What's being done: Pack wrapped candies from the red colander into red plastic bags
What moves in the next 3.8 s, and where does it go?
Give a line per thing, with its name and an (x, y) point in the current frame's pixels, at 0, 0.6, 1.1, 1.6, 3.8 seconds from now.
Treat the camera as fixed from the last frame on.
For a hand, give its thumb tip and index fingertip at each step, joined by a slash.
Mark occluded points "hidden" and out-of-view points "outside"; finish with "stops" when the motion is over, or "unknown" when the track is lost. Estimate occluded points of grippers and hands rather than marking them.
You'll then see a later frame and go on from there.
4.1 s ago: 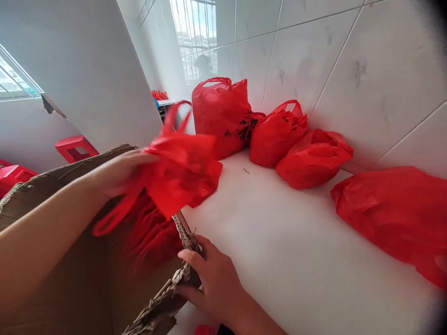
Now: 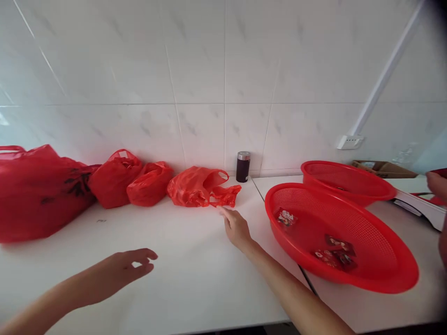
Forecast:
small red plastic bag: (223, 195) (229, 200) (204, 216) (213, 219) (235, 257)
red and white candy packet: (286, 218) (286, 218) (286, 218) (286, 218) (280, 208)
left hand: (152, 263)/(156, 259) (198, 224)/(198, 223) (186, 208)/(188, 210) (195, 213)/(195, 220) (204, 255)/(203, 237)
right hand: (225, 219)/(217, 208) (230, 214)/(230, 214) (232, 221)/(235, 224) (245, 216)/(242, 220) (275, 204)/(274, 202)

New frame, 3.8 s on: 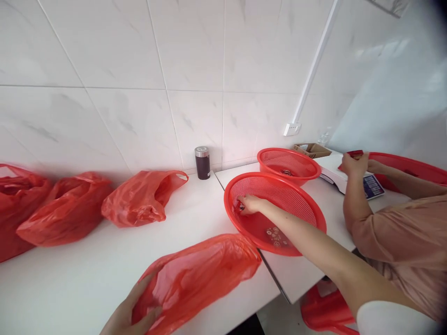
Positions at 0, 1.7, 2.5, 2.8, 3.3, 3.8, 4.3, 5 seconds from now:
small red plastic bag: (199, 277) (185, 276) (179, 275) (176, 275) (172, 277) (126, 271) (125, 305) (135, 280)
red plastic colander: (275, 212) (275, 212) (278, 222) (265, 210) (268, 215) stops
red and white candy packet: (241, 205) (195, 251) (195, 251) (195, 251) (195, 251) hidden hidden hidden
dark red wrapped candies: (277, 236) (215, 213) (166, 274) (166, 274) (166, 274) hidden hidden hidden
left hand: (159, 296)/(159, 268) (151, 281)/(151, 277) unknown
right hand: (234, 207)/(234, 203) (209, 228)/(205, 211) (253, 273)/(231, 251) (237, 242)/(219, 230) (213, 211)/(212, 213) (207, 192)/(200, 186) (64, 235)/(67, 223) (130, 221)/(123, 219)

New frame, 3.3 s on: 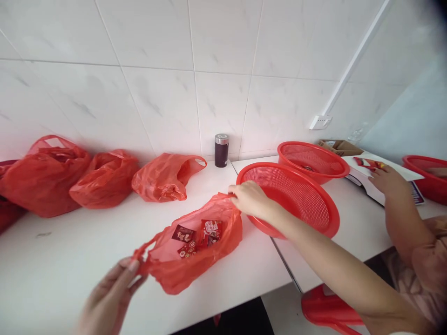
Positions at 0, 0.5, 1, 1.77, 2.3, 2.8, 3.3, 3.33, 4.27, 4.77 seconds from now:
small red plastic bag: (196, 247) (166, 233) (170, 260) (169, 243) (174, 247) (176, 236) (187, 233) (187, 233) (189, 246) (191, 245)
left hand: (138, 260)/(140, 262) (88, 188)/(89, 179) unknown
right hand: (234, 195)/(232, 197) (237, 174)/(229, 167) (127, 190)/(128, 181) (169, 190)/(161, 189) (163, 211)/(153, 217) (187, 204)/(199, 188) (191, 219)/(194, 203) (192, 218)/(194, 204) (205, 205)/(202, 203) (201, 208)/(202, 201)

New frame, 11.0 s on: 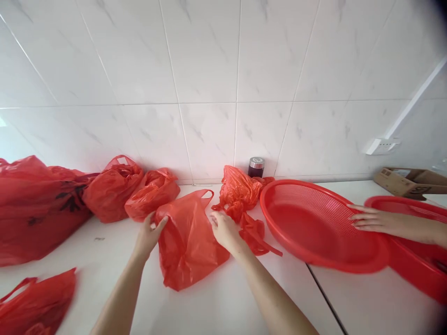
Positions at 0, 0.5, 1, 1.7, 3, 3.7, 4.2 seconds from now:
large red plastic bag: (190, 240) (196, 263) (175, 199) (192, 212) (159, 280) (175, 291) (196, 328)
bunch of crumpled red bags: (240, 191) (240, 191) (244, 189) (214, 190) stops
small knotted red bag: (253, 234) (253, 234) (253, 234) (253, 238) (235, 216) (173, 227) (173, 227)
left hand: (167, 219)/(161, 215) (178, 235)/(178, 232) (142, 183)/(143, 183) (213, 244)/(217, 231) (206, 334)/(202, 330) outside/(164, 316) (141, 313)/(160, 296)
right hand: (214, 225)/(207, 223) (199, 243)/(194, 232) (249, 187)/(251, 178) (250, 250)/(245, 238) (228, 222)/(230, 226) (230, 271)/(220, 264) (268, 313)/(246, 303)

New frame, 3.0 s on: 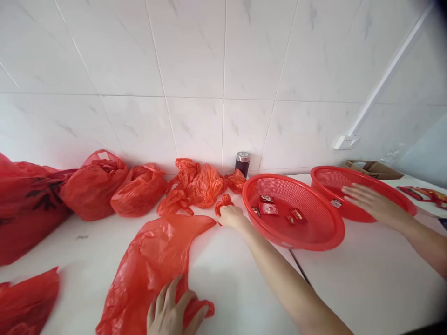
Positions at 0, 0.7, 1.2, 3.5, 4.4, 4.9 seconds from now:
large red plastic bag: (152, 268) (168, 276) (191, 302) (254, 279) (252, 276) (252, 281)
small knotted red bag: (223, 206) (164, 219) stops
pink and red wrapped candies: (267, 207) (267, 207) (267, 207) (272, 206) (244, 263) (252, 265)
left hand: (199, 307)/(196, 304) (152, 318)/(158, 298) (139, 292)/(154, 279) (213, 260)/(203, 241) (219, 259)/(205, 238) (220, 268)/(208, 243)
right hand: (217, 211)/(219, 214) (220, 251)/(210, 246) (252, 277)/(234, 273) (279, 204)/(277, 201) (258, 284)/(237, 278) (288, 226)/(282, 206)

